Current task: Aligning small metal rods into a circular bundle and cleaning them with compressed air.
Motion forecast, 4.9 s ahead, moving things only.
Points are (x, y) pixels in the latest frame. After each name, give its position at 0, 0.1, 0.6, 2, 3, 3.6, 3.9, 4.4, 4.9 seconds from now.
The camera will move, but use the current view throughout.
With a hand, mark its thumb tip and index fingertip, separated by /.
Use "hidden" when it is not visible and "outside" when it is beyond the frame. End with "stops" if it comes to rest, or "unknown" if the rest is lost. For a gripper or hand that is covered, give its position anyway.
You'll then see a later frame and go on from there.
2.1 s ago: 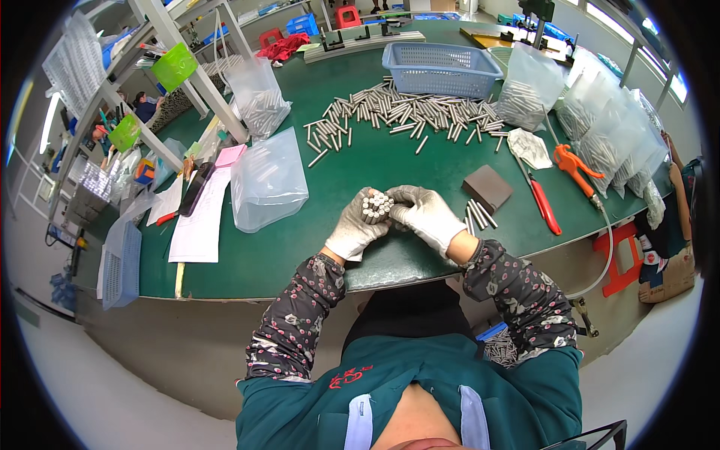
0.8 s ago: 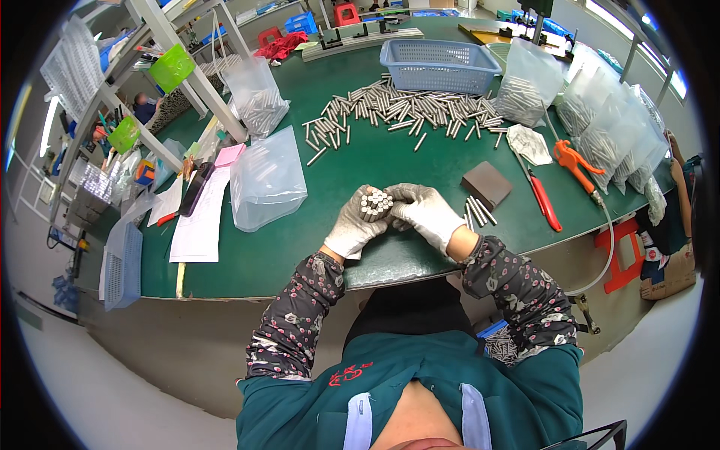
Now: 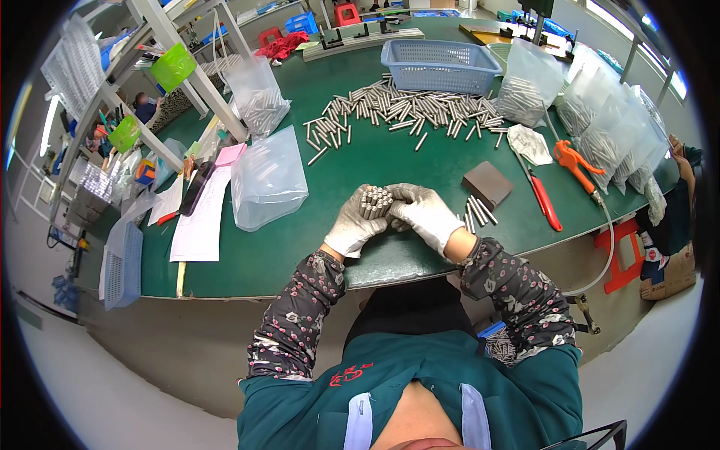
bundle of metal rods: (376, 201) (375, 202) (385, 215) (381, 208) (385, 210) (386, 209) (387, 210) (385, 205) (384, 203)
left hand: (390, 225)/(385, 189) (388, 227)/(383, 188) (401, 229)/(387, 196) (398, 225)/(384, 200) (399, 228)/(386, 201) (397, 229)/(387, 204) (396, 229)/(390, 200) (399, 227)/(390, 198) (400, 224)/(384, 195)
right hand: (392, 209)/(379, 197) (391, 210)/(379, 197) (406, 196)/(377, 208) (397, 197)/(378, 196) (396, 197)/(378, 194) (395, 198)/(380, 194) (394, 200)/(382, 194) (396, 197)/(380, 199) (402, 193)/(376, 195)

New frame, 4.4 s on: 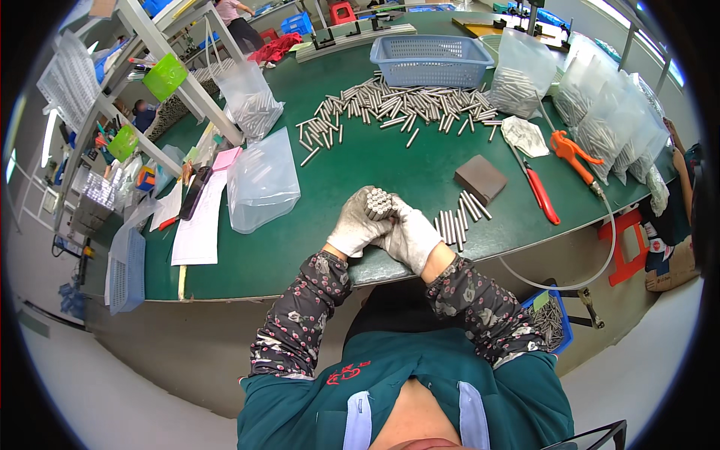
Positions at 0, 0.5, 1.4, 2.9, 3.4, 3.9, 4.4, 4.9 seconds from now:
bundle of metal rods: (378, 204) (377, 202) (363, 199) (386, 208) stops
thin metal file: (520, 164) (520, 164) (520, 164) (398, 187) (391, 201) (388, 203) (395, 198) (406, 189)
left hand: (393, 225)/(384, 197) (394, 222)/(379, 193) (383, 213)/(368, 189) (396, 231)/(393, 199) stops
right hand: (389, 195)/(372, 197) (395, 191)/(369, 194) (456, 193)/(449, 180) (415, 183)/(420, 180) (409, 189)/(411, 189) (406, 195)/(410, 191) (409, 198)/(413, 194) (416, 191)/(419, 188)

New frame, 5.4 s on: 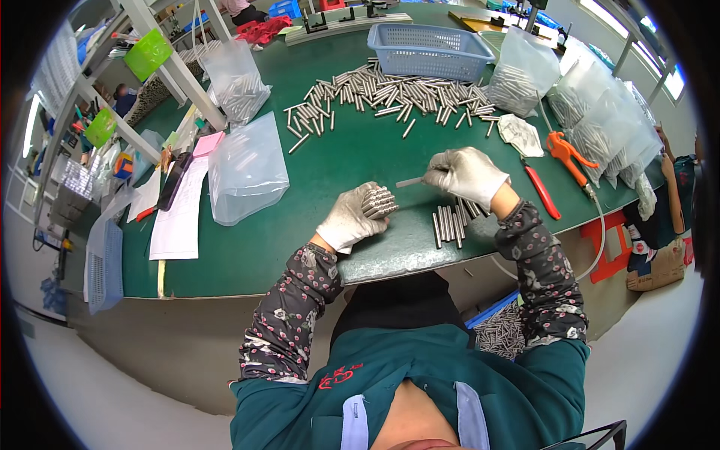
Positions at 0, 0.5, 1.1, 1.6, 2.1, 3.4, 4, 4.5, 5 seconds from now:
thin metal file: (413, 181) (398, 201) (410, 186) (393, 199) (388, 200) (392, 183) (393, 173) (379, 195) (387, 177)
right hand: (419, 183)/(421, 183) (418, 191)/(421, 187) (419, 188)/(420, 186) (410, 189)/(412, 187) (401, 194)/(403, 191) (403, 195)/(407, 195) (406, 184)/(411, 181) (396, 185)/(402, 183) (401, 178)/(407, 174)

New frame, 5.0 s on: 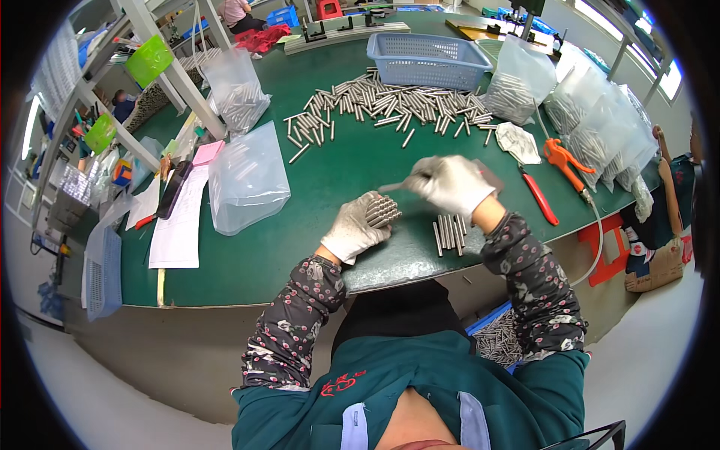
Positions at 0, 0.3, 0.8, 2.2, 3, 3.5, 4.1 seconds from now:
thin metal file: (394, 187) (390, 194) (396, 198) (409, 192) (427, 196) (396, 212) (396, 211)
right hand: (407, 188)/(412, 184) (404, 190)/(414, 188) (416, 192)/(429, 189) (418, 194)/(424, 193) (429, 203)/(436, 195) (405, 209)/(408, 201) (408, 210)/(414, 200)

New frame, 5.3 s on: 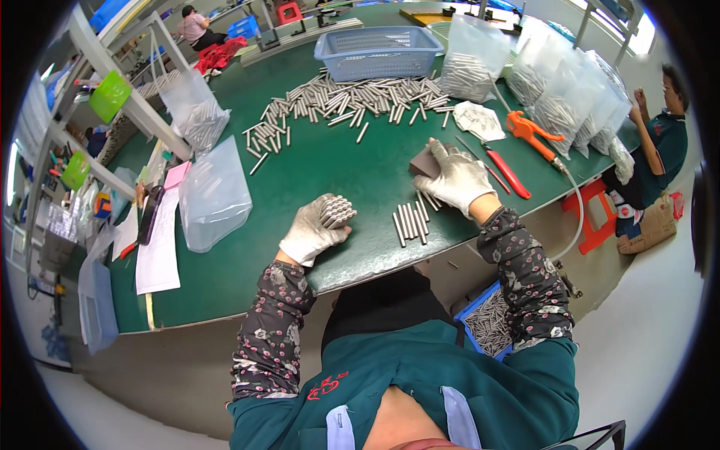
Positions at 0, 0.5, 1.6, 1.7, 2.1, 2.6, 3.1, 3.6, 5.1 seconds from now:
brown sanding block: (428, 163) (375, 167) (384, 159) (344, 207) (386, 158) (367, 176) (349, 194) (349, 199) (364, 185)
right hand: (424, 180)/(437, 143) (369, 186)/(368, 178) (379, 176)/(379, 163) (361, 199)/(361, 186) (371, 178)/(370, 169) (372, 177)/(371, 164) (353, 202)/(350, 196) (362, 200)/(355, 195) (374, 210)/(370, 162)

